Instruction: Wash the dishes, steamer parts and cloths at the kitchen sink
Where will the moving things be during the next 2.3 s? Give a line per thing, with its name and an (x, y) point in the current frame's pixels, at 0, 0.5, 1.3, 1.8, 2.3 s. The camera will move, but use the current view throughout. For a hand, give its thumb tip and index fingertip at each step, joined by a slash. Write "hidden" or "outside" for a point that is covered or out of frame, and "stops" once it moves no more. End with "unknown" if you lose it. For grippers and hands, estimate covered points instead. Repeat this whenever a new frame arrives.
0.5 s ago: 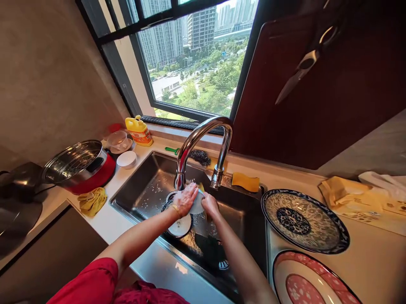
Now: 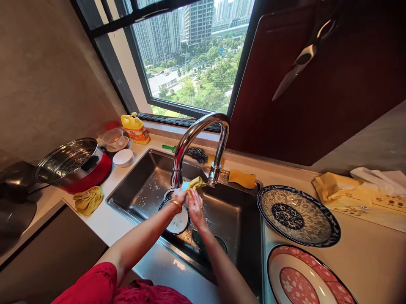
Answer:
small pale blue bowl: (187, 189) (187, 197) (184, 198) (183, 200) (182, 195)
yellow dishcloth: (197, 183) (195, 208) (192, 220) (190, 190) hidden
right hand: (188, 196)/(187, 190) (194, 185)/(189, 191) (186, 201)/(185, 202) (189, 196)/(188, 194) (170, 207)/(169, 209)

